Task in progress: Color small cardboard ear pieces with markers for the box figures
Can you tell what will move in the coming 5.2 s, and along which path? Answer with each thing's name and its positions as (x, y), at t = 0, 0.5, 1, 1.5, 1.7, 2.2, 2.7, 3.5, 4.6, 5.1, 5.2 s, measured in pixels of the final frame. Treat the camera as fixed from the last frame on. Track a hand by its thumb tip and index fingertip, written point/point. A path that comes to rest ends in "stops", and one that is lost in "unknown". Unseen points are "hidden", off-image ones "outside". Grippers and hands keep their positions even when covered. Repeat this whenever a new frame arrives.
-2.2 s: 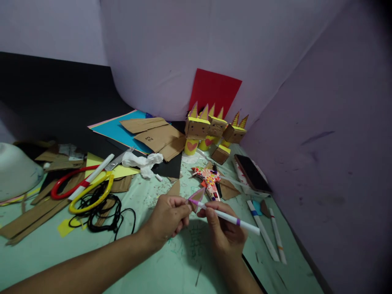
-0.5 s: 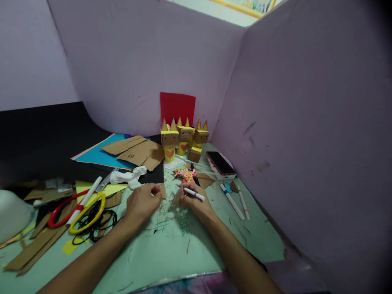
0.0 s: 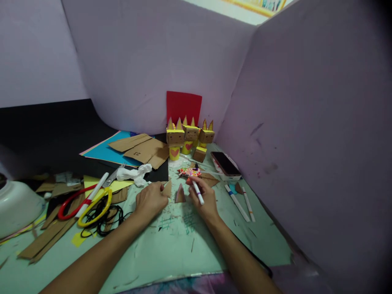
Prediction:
white marker with purple tip: (197, 191) (208, 189) (199, 197) (217, 190) (222, 196) (210, 205) (207, 202) (211, 201) (216, 199) (213, 201) (217, 199)
small cardboard ear piece: (167, 190) (171, 192) (182, 206) stops
left hand: (162, 195)/(164, 191) (168, 195)/(165, 196) (184, 209)/(177, 210) (186, 210)/(183, 223) (186, 210)/(183, 223) (185, 208)/(182, 221) (185, 211)/(182, 224) stops
right hand: (189, 190)/(189, 177) (197, 185)/(199, 176) (186, 200)/(187, 191) (204, 186)/(202, 181) (214, 192)/(207, 193) (198, 202)/(195, 206) (197, 200)/(194, 205) (199, 198)/(197, 202) (204, 195)/(201, 198) stops

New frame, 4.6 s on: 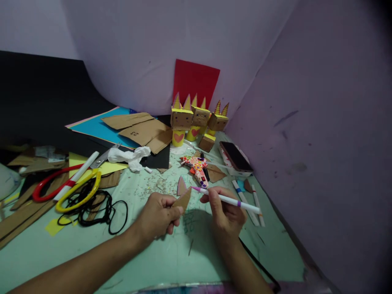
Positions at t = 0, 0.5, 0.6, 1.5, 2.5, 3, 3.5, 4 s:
white marker with purple tip: (227, 200) (223, 202) (227, 200) (209, 204) stops
right hand: (211, 193)/(207, 196) (210, 194)/(205, 200) (211, 193)/(207, 198) (195, 202)/(191, 205) stops

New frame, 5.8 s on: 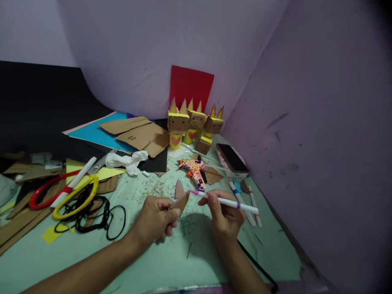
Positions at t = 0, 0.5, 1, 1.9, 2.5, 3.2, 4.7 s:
white marker with purple tip: (225, 202) (227, 199) (222, 194) (212, 195) (208, 203) (209, 203) (226, 198)
left hand: (182, 211)/(176, 224) (181, 208)/(174, 221) (183, 204)/(174, 215) (183, 204)/(175, 211) (181, 205)/(177, 211) (183, 206)/(175, 212) (181, 209)/(176, 216)
right hand: (210, 195)/(206, 199) (213, 193)/(208, 195) (209, 186)/(206, 181) (197, 189)/(198, 186) (193, 203)/(190, 203) (194, 201)/(191, 203) (208, 192)/(206, 192)

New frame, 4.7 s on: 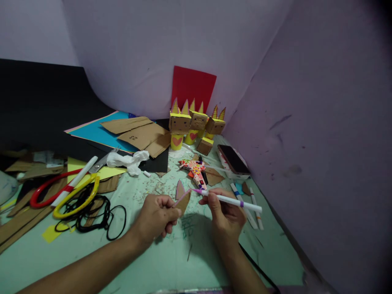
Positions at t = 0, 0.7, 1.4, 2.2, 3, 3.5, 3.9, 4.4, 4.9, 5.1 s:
white marker with purple tip: (228, 200) (226, 199) (225, 200) (224, 200) (224, 201) (220, 203) (219, 203) (219, 203) (218, 203) (212, 205)
right hand: (210, 194)/(208, 193) (209, 195)/(207, 193) (209, 196)/(205, 198) (209, 195)/(205, 199) (208, 197)/(204, 201) (205, 199)/(202, 203) (204, 200)/(200, 205) (203, 202)/(200, 206) (202, 202)/(199, 206) (198, 204)/(194, 209)

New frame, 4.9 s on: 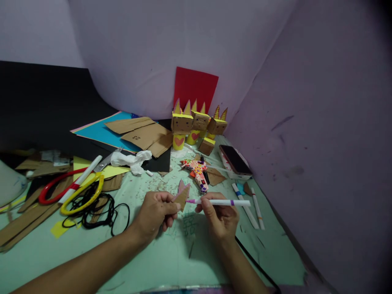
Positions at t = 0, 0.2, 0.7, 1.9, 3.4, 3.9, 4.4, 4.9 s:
white marker with purple tip: (219, 203) (214, 204) (218, 204) (220, 202) (225, 201) stops
right hand: (204, 201)/(200, 205) (200, 203)/(196, 208) (203, 203)/(199, 207) (205, 199)/(201, 201) (210, 197)/(206, 200) (212, 196)/(208, 196) stops

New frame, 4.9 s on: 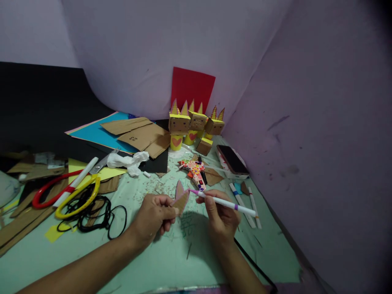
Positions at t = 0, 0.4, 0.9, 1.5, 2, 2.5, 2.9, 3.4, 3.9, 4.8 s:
white marker with purple tip: (223, 203) (222, 205) (226, 201) (226, 200) (218, 202) (218, 207) (222, 207) (212, 208) (210, 208) (221, 204)
right hand: (208, 198)/(205, 197) (205, 199)/(201, 200) (209, 195)/(208, 193) (209, 195)/(208, 193) (203, 199)/(200, 197) (201, 202)/(197, 202) (205, 202)/(202, 202) (197, 207)/(194, 209) (196, 208)/(194, 209) (204, 200)/(200, 199)

